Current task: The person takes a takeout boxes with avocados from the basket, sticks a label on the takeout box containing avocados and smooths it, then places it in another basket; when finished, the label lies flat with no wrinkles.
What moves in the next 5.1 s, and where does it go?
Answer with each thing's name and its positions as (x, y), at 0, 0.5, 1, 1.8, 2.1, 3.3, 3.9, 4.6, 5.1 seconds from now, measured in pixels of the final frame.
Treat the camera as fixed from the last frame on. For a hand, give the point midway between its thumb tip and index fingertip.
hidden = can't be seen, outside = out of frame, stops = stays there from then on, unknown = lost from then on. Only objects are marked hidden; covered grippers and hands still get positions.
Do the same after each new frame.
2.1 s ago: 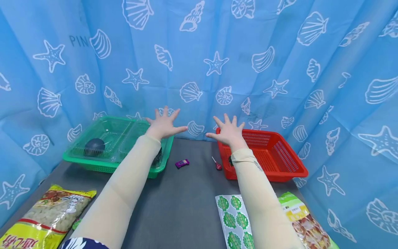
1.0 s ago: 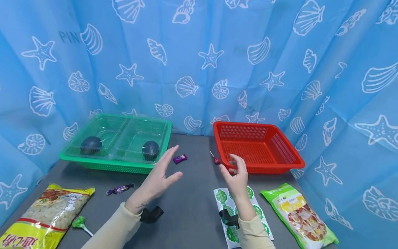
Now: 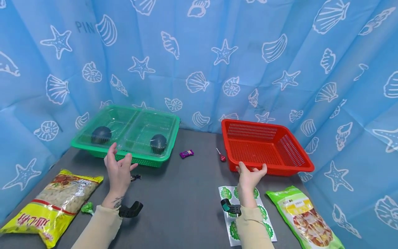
clear plastic takeout box with avocado: (150, 133) (150, 133) (150, 133) (156, 129) (157, 128) (192, 186) (188, 217) (188, 215) (189, 212)
left hand: (127, 148) (133, 137) (140, 134) (142, 136) (141, 134) (156, 168) (165, 193) (151, 202) (164, 210)
right hand: (256, 162) (255, 162) (255, 162) (255, 162) (255, 162) (258, 162) (258, 162) (240, 200) (224, 209)

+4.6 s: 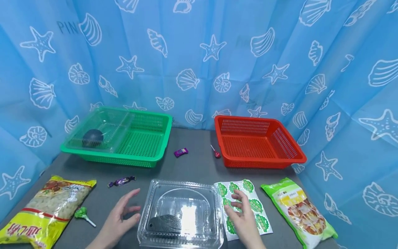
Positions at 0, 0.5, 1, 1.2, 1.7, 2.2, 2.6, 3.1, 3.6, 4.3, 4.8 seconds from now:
clear plastic takeout box with avocado: (182, 213) (182, 210) (191, 185) (193, 182) stops
white sheet of green stickers: (244, 208) (244, 208) (244, 208) (244, 208) (244, 208) (244, 209) (249, 207) (241, 191) (198, 207) (189, 203) (182, 189)
left hand: (144, 202) (157, 210) (170, 183) (171, 180) (172, 179) (172, 179) (171, 179) (165, 183) (185, 196) (181, 205) (172, 194)
right hand: (233, 196) (218, 206) (223, 183) (224, 180) (245, 195) (232, 228) (245, 221) (258, 202) (220, 228) (217, 219) (221, 197)

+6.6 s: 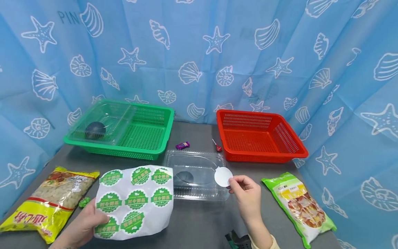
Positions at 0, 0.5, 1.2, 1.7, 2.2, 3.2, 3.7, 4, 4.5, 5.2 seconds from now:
round green label sticker: (223, 176) (222, 177) (214, 172) (193, 177) (196, 163) (197, 168) (197, 168) (195, 168) (195, 168) (200, 167)
right hand: (233, 180) (232, 181) (225, 179) (205, 182) (204, 166) (205, 171) (205, 168) (204, 175) (208, 171) (216, 176)

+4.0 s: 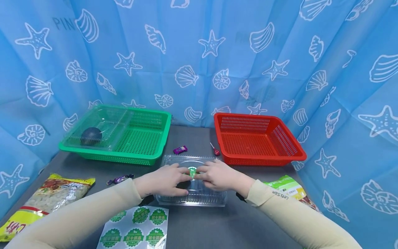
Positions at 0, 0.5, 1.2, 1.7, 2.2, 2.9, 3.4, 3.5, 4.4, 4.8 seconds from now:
clear plastic takeout box with avocado: (192, 181) (192, 181) (193, 181) (195, 180) (196, 180) (195, 181) (195, 184) (197, 183) (244, 122) (246, 130)
round green label sticker: (192, 172) (192, 173) (198, 171) (197, 170) (197, 170) (197, 171) (197, 173) (199, 171) (245, 115) (247, 122)
left hand: (195, 186) (185, 190) (177, 190) (163, 169) (129, 157) (124, 155) stops
right hand: (201, 180) (205, 176) (213, 180) (224, 174) (231, 177) (225, 179) (230, 180) (232, 179) (269, 130) (271, 133)

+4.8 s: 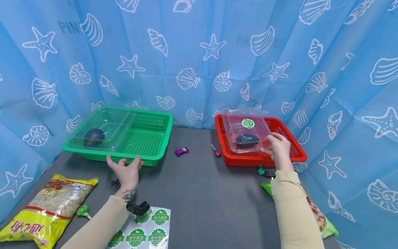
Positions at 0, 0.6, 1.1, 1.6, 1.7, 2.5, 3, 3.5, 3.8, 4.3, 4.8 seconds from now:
round green label sticker: (248, 123) (243, 129) (243, 131) stops
left hand: (127, 156) (127, 156) (127, 156) (127, 156) (127, 156) (126, 156) (126, 156) (118, 154) (96, 141) (101, 134) (105, 136)
right hand: (271, 134) (268, 136) (267, 142) (267, 144) (266, 144) (270, 141) (267, 157) stops

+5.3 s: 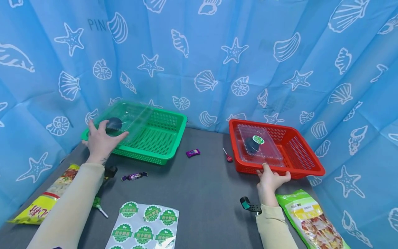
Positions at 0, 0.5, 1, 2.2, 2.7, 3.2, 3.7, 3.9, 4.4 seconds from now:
clear plastic takeout box with avocado: (121, 121) (121, 119) (122, 119) (123, 111) (159, 110) (197, 150) (203, 185) stops
left hand: (120, 127) (122, 128) (125, 128) (125, 119) (145, 125) (168, 164) (176, 195) (177, 195) (180, 197)
right hand: (282, 167) (282, 167) (282, 166) (282, 167) (282, 167) (282, 167) (283, 171) (275, 173) (238, 187)

